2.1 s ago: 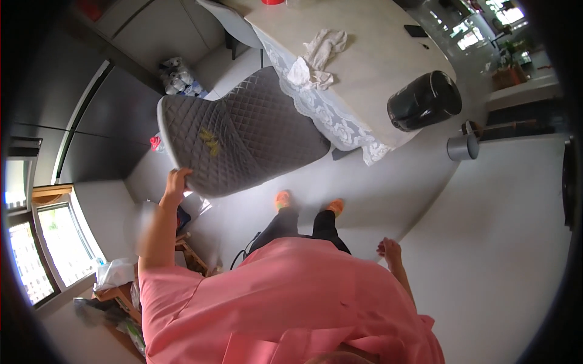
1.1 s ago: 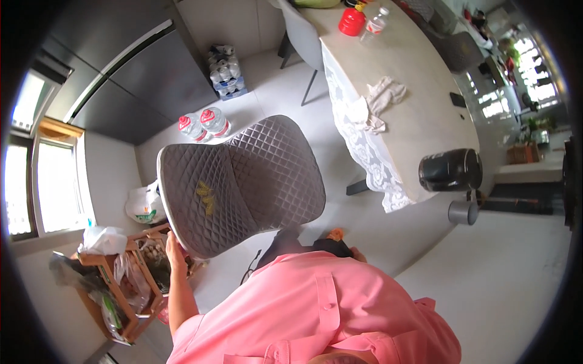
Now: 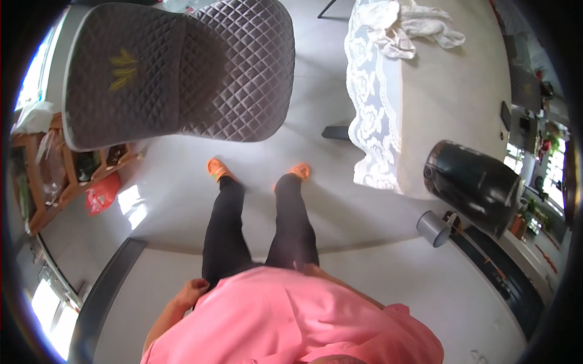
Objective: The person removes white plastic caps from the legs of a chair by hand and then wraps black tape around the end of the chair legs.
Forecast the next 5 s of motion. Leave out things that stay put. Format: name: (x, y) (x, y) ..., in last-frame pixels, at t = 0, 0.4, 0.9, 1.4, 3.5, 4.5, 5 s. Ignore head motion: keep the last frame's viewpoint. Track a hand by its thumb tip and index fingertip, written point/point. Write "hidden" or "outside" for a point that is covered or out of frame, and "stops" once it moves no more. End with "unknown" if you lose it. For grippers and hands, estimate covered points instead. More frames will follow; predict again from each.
grey quilted chair with black legs: (182, 75) (182, 75) (241, 133) (260, 105) (265, 91) (171, 85) (170, 93)
left hand: (209, 286)/(208, 286) (223, 298)/(224, 298) (195, 142)/(201, 138) (205, 125)/(217, 96) (189, 114)/(197, 96) (155, 148)/(158, 131) (216, 120)/(218, 125)
right hand: (291, 266)/(292, 275) (299, 184)/(295, 191) (290, 113)/(281, 107) (295, 101)/(289, 94) (263, 103)/(266, 102) (255, 131)/(255, 134) (252, 130)/(253, 134)

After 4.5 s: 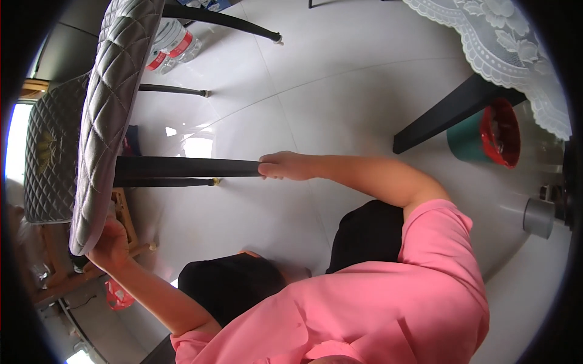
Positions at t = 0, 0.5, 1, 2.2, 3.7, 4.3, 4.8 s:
grey quilted chair with black legs: (108, 132) (95, 140) (101, 139) (108, 142) (96, 161) (99, 159) (99, 155)
strip of black tape: hidden hidden (299, 180) (290, 183) (286, 196) (291, 173) (291, 187)
left hand: (80, 229)/(84, 203) (137, 154)/(152, 167) (138, 156)/(153, 178) (117, 161)/(129, 183) (116, 165)/(129, 184) (120, 161)/(132, 183) (120, 162)/(130, 183)
right hand: (256, 171)/(266, 179) (254, 171)/(264, 180) (300, 171)/(305, 176) (292, 174)/(288, 178) (293, 199)/(288, 200) (300, 165)/(296, 167) (289, 187)/(286, 186)

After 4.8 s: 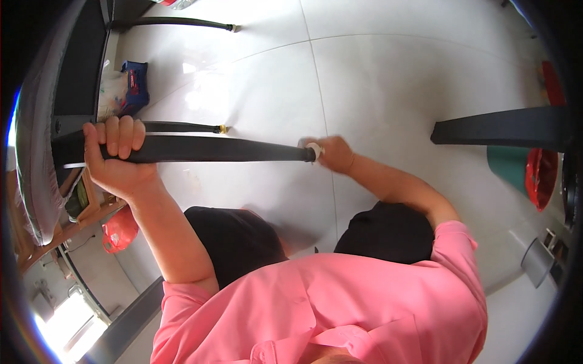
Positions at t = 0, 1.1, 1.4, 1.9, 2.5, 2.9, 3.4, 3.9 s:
grey quilted chair with black legs: (59, 123) (60, 117) (60, 126) (63, 130) (62, 132) (65, 132) (56, 125) (49, 134)
white plastic leg cap: (315, 151) (315, 151) (315, 151) (315, 151) (315, 151) (313, 157) (334, 130) (116, 152)
strip of black tape: (309, 153) (308, 108) (300, 185) (310, 197) (329, 104) (320, 144) (343, 122) (188, 86)
left hand: (86, 126)/(98, 152) (87, 121)/(99, 148) (80, 133)/(89, 158) (81, 136)/(91, 163) (84, 131)/(95, 158) (87, 129)/(98, 157) (86, 131)/(100, 159) (122, 121)/(129, 99)
right hand: (307, 152)/(304, 151) (338, 116)/(311, 113) (334, 192)/(307, 190) (339, 190)/(316, 192) (346, 116)/(337, 105) (317, 153)/(319, 160) (343, 129)/(342, 138) (198, 103)/(207, 108)

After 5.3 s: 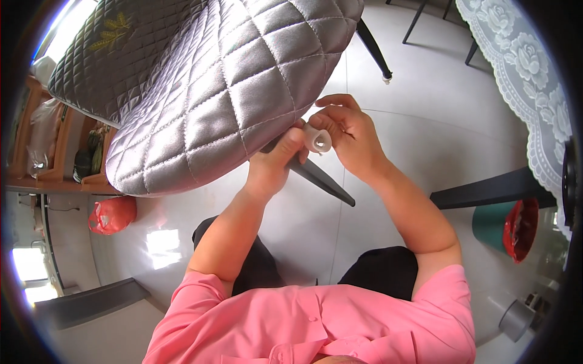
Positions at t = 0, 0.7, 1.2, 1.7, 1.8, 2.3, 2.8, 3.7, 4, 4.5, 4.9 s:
grey quilted chair with black legs: (200, 96) (224, 105) (289, 75) (297, 65) (287, 71) (267, 98) (201, 89) (143, 116) (149, 90) (237, 43) (248, 47)
white plastic leg cap: (318, 140) (332, 154) (366, 147) (535, 247) (535, 237) hidden hidden hidden hidden hidden hidden
strip of black tape: (303, 125) (338, 141) (348, 142) (540, 244) (541, 238) hidden hidden hidden hidden hidden hidden
strip of black tape: (386, 74) (386, 74) (386, 74) (386, 74) (386, 74) (386, 74) (386, 74) (386, 74) (386, 74) (386, 74) (385, 153)
left hand: (303, 135)/(298, 129) (324, 150)/(315, 148) (316, 147)/(318, 134) (315, 159)/(315, 152) (315, 159)/(314, 153) (310, 156)/(313, 153) (219, 185)/(222, 180) (230, 235)/(192, 225) (349, 110)/(317, 77) (361, 37)/(363, 60) (369, 48)/(372, 71)
right hand: (316, 121)/(311, 121) (371, 86)/(364, 94) (358, 155)/(359, 147) (534, 247)/(540, 252) (535, 238)/(539, 242) (451, 204)/(448, 210) (403, 126)/(410, 112) (373, 121)/(377, 129) (371, 123)/(375, 128) (404, 143)/(401, 139) (396, 156)/(400, 161)

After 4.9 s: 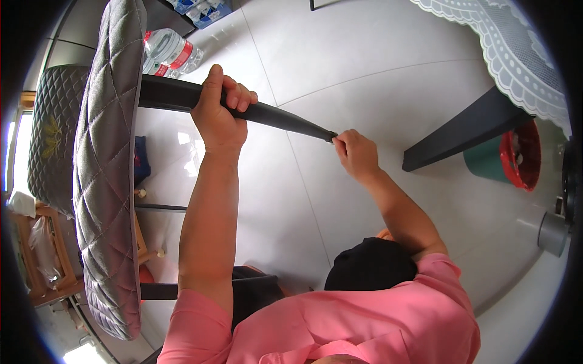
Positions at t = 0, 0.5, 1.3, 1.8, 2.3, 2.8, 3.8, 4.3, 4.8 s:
grey quilted chair with black legs: (105, 164) (106, 158) (108, 151) (111, 146) (119, 156) (105, 150) (93, 148) stops
strip of black tape: (332, 137) (330, 138) (331, 132) (330, 137) (319, 152) (325, 112) (325, 139) (372, 120) (341, 109)
left hand: (213, 67)/(229, 89) (215, 68)/(227, 90) (220, 66)/(231, 89) (222, 67)/(235, 89) (232, 75)/(241, 97) (216, 73)/(225, 95) (202, 76)/(210, 99) (197, 76)/(205, 93) (206, 73)/(214, 92)
right hand: (336, 140)/(343, 143) (324, 143)/(324, 147) (334, 124)/(331, 124) (332, 147)/(330, 147) (318, 161)/(316, 163) (341, 105)/(332, 106) (334, 141)/(319, 147) (391, 133)/(372, 130) (336, 110)/(327, 107)

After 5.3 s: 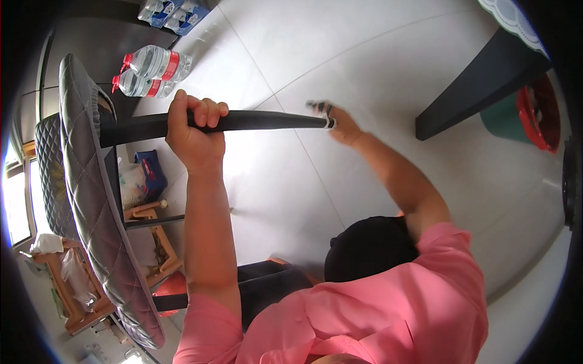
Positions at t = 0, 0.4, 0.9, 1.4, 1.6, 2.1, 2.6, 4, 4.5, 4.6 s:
grey quilted chair with black legs: (91, 191) (93, 196) (94, 201) (91, 202) (90, 199) (105, 189) (115, 174) (135, 211) (141, 210) (141, 210)
white plastic leg cap: (330, 124) (330, 124) (322, 123) (324, 124) (370, 92) (393, 116) (546, 117) hidden hidden hidden
strip of black tape: (322, 108) (338, 196) (328, 155) (332, 125) (374, 119) (378, 143) (541, 137) (242, 107) (255, 71) (255, 80)
left hand: (174, 101)/(186, 119) (167, 100)/(179, 116) (170, 100)/(183, 112) (168, 101)/(181, 117) (168, 100)/(179, 114) (194, 96)/(207, 113) (196, 97)/(209, 115) (236, 100)/(227, 99) (237, 94)/(227, 98) (237, 94)/(227, 98)
right hand: (322, 122)/(313, 116) (349, 209)/(343, 206) (317, 133)/(318, 142) (327, 126)/(336, 130) (363, 103)/(369, 114) (391, 126)/(377, 133) (551, 110)/(545, 116) (245, 150)/(244, 111) (441, 118)/(430, 118) (434, 118)/(425, 117)

